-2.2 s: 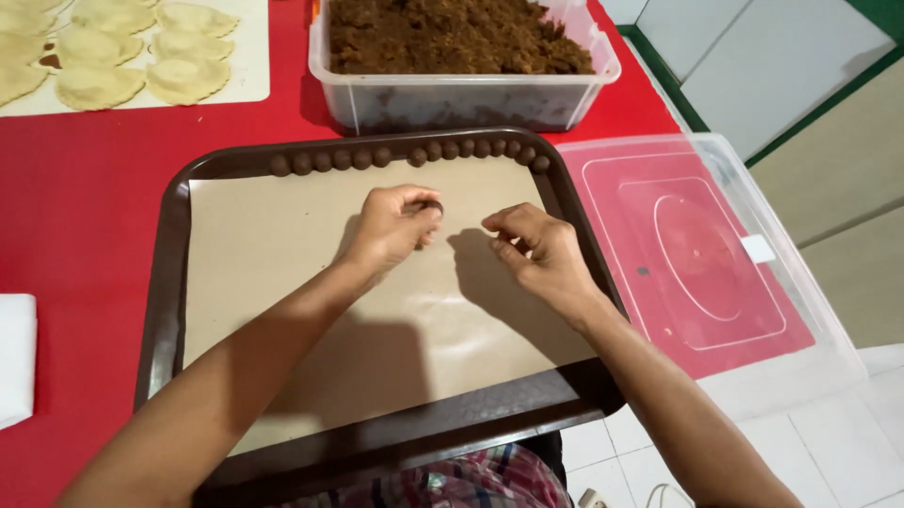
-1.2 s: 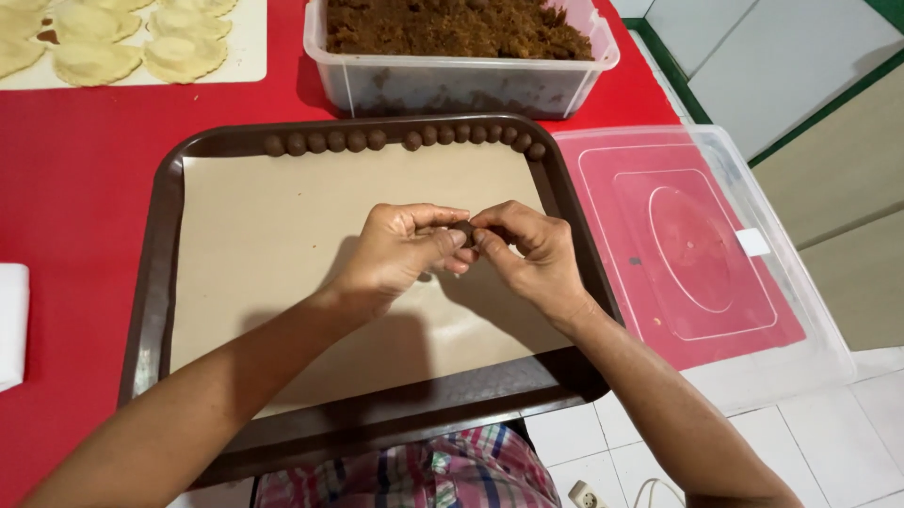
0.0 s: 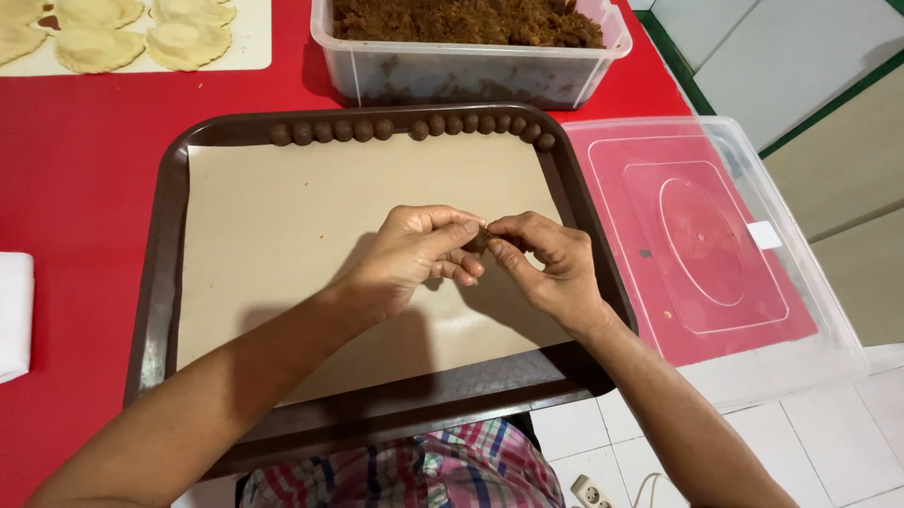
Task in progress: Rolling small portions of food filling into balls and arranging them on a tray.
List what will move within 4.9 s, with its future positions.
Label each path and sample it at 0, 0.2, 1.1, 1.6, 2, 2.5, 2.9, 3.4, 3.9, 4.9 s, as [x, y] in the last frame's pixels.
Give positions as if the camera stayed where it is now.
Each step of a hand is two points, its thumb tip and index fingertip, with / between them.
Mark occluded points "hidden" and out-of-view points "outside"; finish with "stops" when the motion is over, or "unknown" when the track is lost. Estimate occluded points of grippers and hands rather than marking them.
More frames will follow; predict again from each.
brown filling ball: [477, 240] [481, 244] [479, 251] [468, 239] [444, 209] [353, 157] hidden hidden hidden hidden
left hand: [474, 224]/[483, 238] [477, 228]/[485, 241] [487, 234]/[486, 259] [482, 220]/[479, 246] [455, 188]/[460, 210] [346, 111]/[384, 118] [359, 135]/[397, 89] [324, 167]/[401, 132] [298, 245]/[361, 166] [361, 178]/[398, 150]
right hand: [491, 242]/[484, 231] [490, 243]/[485, 233] [492, 250]/[485, 247] [489, 231]/[487, 229] [486, 154]/[481, 147] [493, 39]/[499, 40] [306, 198]/[261, 104] [305, 297]/[255, 189] [269, 295]/[236, 183] [323, 249]/[297, 146]

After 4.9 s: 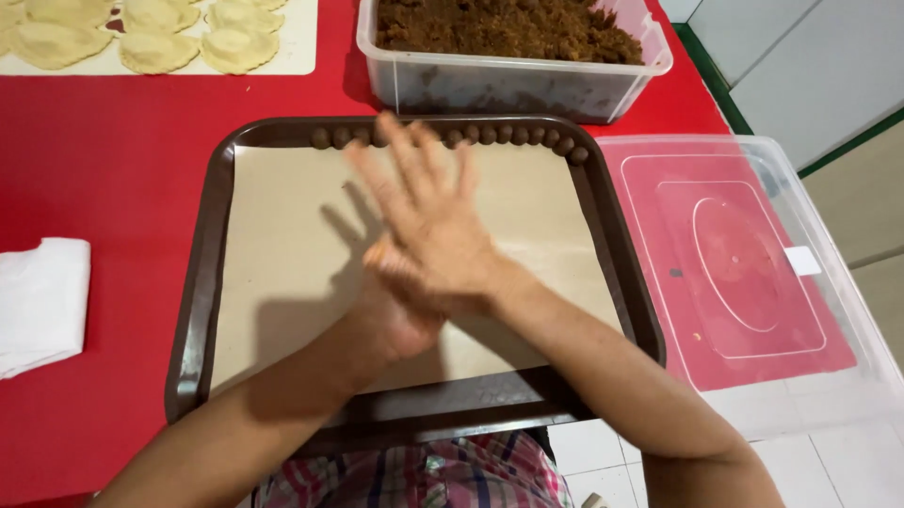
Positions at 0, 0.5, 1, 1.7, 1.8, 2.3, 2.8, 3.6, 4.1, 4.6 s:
brown filling ball: hidden [516, 225] [573, 178] [592, 164] [592, 164] [592, 164] [557, 168] [574, 191] [573, 200] hidden
left hand: [406, 189]/[442, 162] [481, 159]/[516, 197] [541, 142]/[548, 170] [554, 162]/[557, 174] [552, 166]/[552, 180] [537, 173]/[532, 178] [560, 180]/[548, 160] [563, 180]/[572, 178] [559, 186]/[582, 205] [493, 206]/[500, 152]
right hand: [370, 257]/[348, 156] [723, 123]/[672, 98] [754, 177]/[739, 157] [669, 169]/[660, 149] [623, 167]/[616, 146] [615, 147]/[600, 138] [585, 176]/[609, 133] [601, 198]/[600, 176] [638, 182]/[628, 162] [451, 313]/[417, 186]

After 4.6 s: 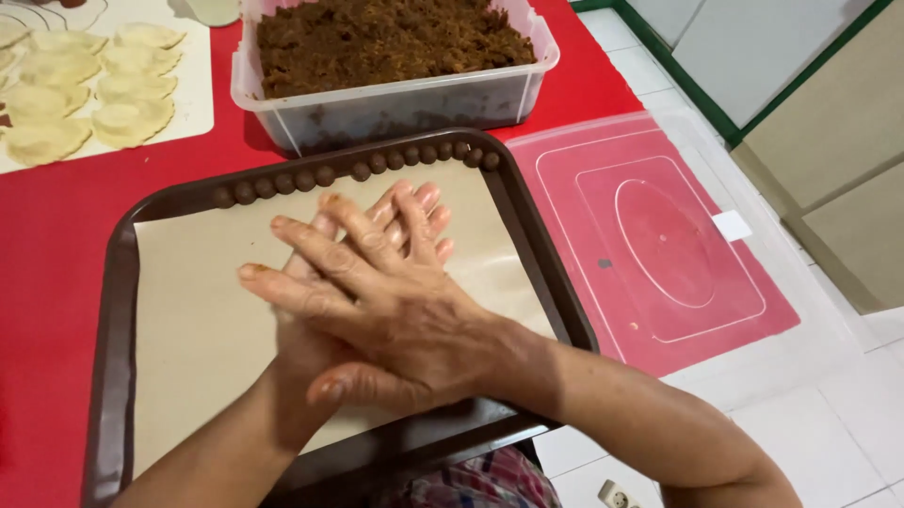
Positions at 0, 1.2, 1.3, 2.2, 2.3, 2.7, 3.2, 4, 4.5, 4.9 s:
brown filling ball: hidden hidden hidden [460, 177] [473, 169] [538, 154] [503, 212] hidden hidden hidden
left hand: [339, 259]/[365, 191] [402, 322]/[412, 280] [413, 307]/[428, 294] [466, 187]/[465, 169] [473, 181]/[477, 160] [496, 143]/[508, 158] [499, 214]/[504, 198] [311, 345]/[311, 334] [237, 440]/[206, 373] [198, 464]/[151, 373]
right hand: [313, 378]/[260, 253] [313, 301]/[277, 218] [342, 257]/[318, 184] [506, 140]/[514, 128] [514, 137]/[523, 125] [523, 172]/[529, 138] [496, 224]/[499, 179] [242, 409]/[191, 306] [204, 418]/[162, 305] outside/[124, 402]

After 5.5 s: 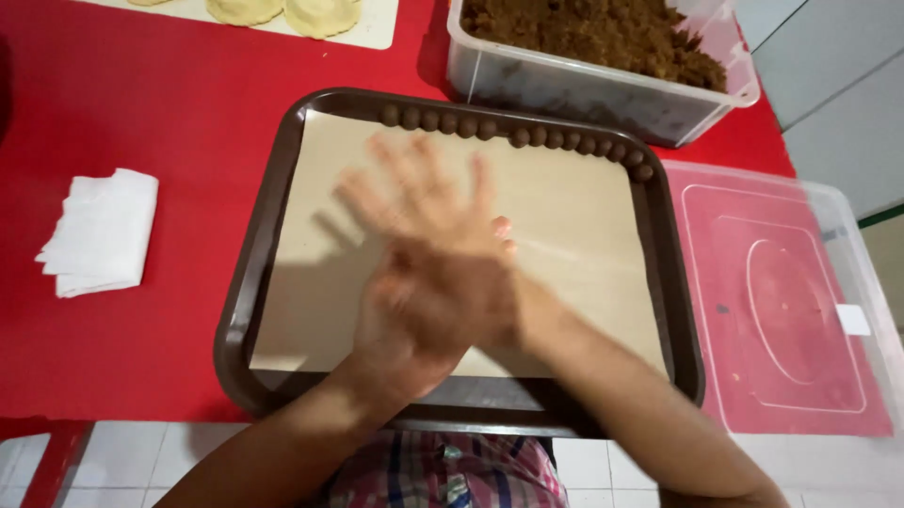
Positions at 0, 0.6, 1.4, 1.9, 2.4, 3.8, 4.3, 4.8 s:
brown filling ball: hidden hidden hidden [523, 272] [653, 186] stops
brown filling ball: [486, 130] [486, 130] [486, 130] [486, 130] [486, 130] [502, 139] [597, 198] [606, 243]
left hand: [421, 223]/[461, 210] [432, 228]/[485, 171] [361, 297]/[347, 190] [511, 214]/[533, 254] [630, 122]/[609, 160] [500, 154]/[504, 132] [589, 204]/[596, 182] [600, 264]/[602, 232]
right hand: [387, 290]/[356, 182] [369, 360]/[332, 225] [435, 246]/[419, 145] [600, 184]/[595, 112] [784, 203]/[781, 178] [647, 218]/[650, 192] [630, 229]/[634, 203] [615, 256]/[615, 232]

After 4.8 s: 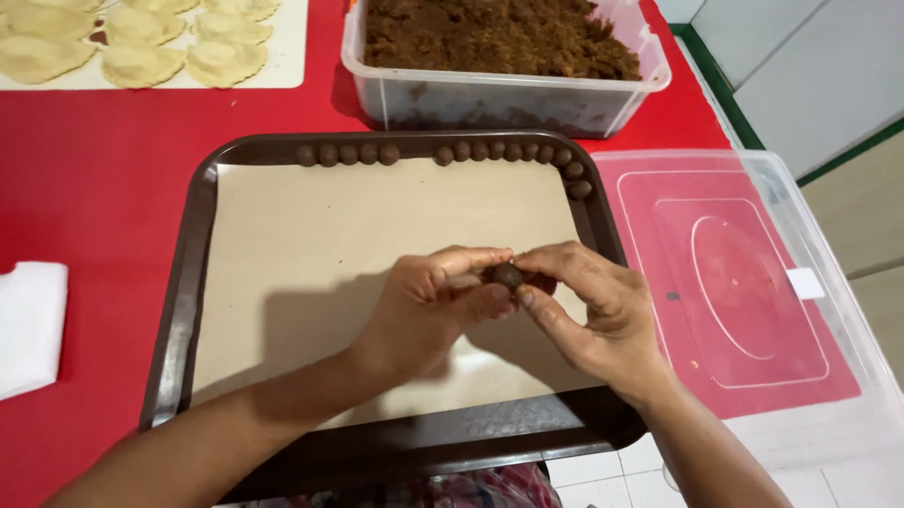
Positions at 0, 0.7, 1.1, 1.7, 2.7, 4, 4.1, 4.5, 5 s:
brown filling ball: [504, 278] [471, 321] [466, 326] [456, 324] [449, 315] [324, 328] [286, 339] [311, 340] hidden
left hand: [509, 296]/[513, 258] [468, 317]/[487, 307] [462, 321]/[483, 325] [450, 316]/[483, 308] [442, 300]/[460, 320] [320, 289]/[361, 311] [276, 292]/[316, 311] [288, 295]/[348, 276] [276, 303]/[309, 252]
right hand: [518, 289]/[512, 266] [484, 333]/[476, 308] [484, 333]/[472, 313] [470, 342]/[467, 319] [471, 330]/[472, 309] [509, 90]/[489, 94] [513, 53]/[507, 39] [424, 149]/[441, 87] [265, 403]/[201, 291]

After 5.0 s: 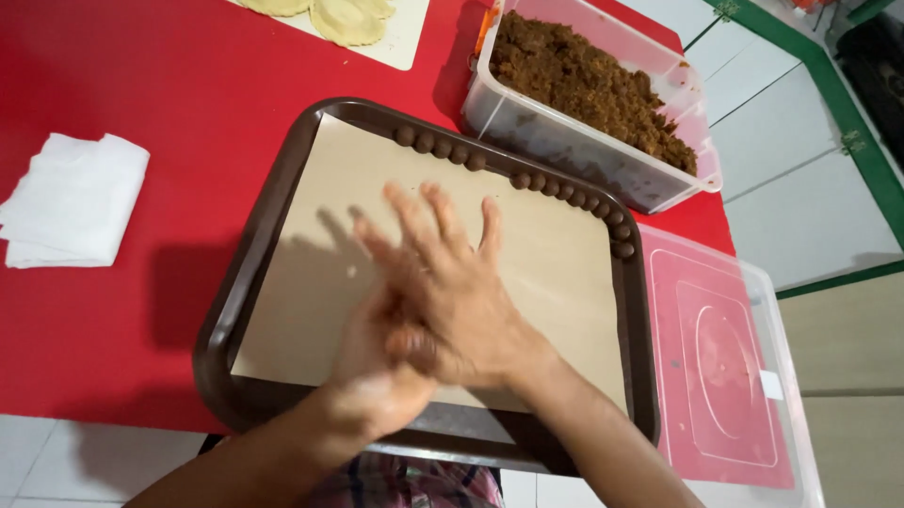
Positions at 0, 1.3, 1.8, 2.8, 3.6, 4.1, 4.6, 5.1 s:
brown filling ball: hidden hidden hidden [474, 276] [498, 171] [507, 171] [506, 171] [527, 170]
left hand: [395, 264]/[439, 229] [387, 233]/[465, 226] [408, 242]/[421, 240] [489, 251]/[487, 260] [496, 194]/[483, 172] [504, 211]/[513, 193] [503, 216]/[518, 180] [511, 202]/[519, 181]
right hand: [367, 353]/[345, 232] [353, 448]/[293, 327] [417, 311]/[393, 177] [628, 138]/[633, 113] [654, 137]/[668, 115] [656, 138]/[665, 118] [656, 140]/[661, 121] [656, 141]/[658, 123]

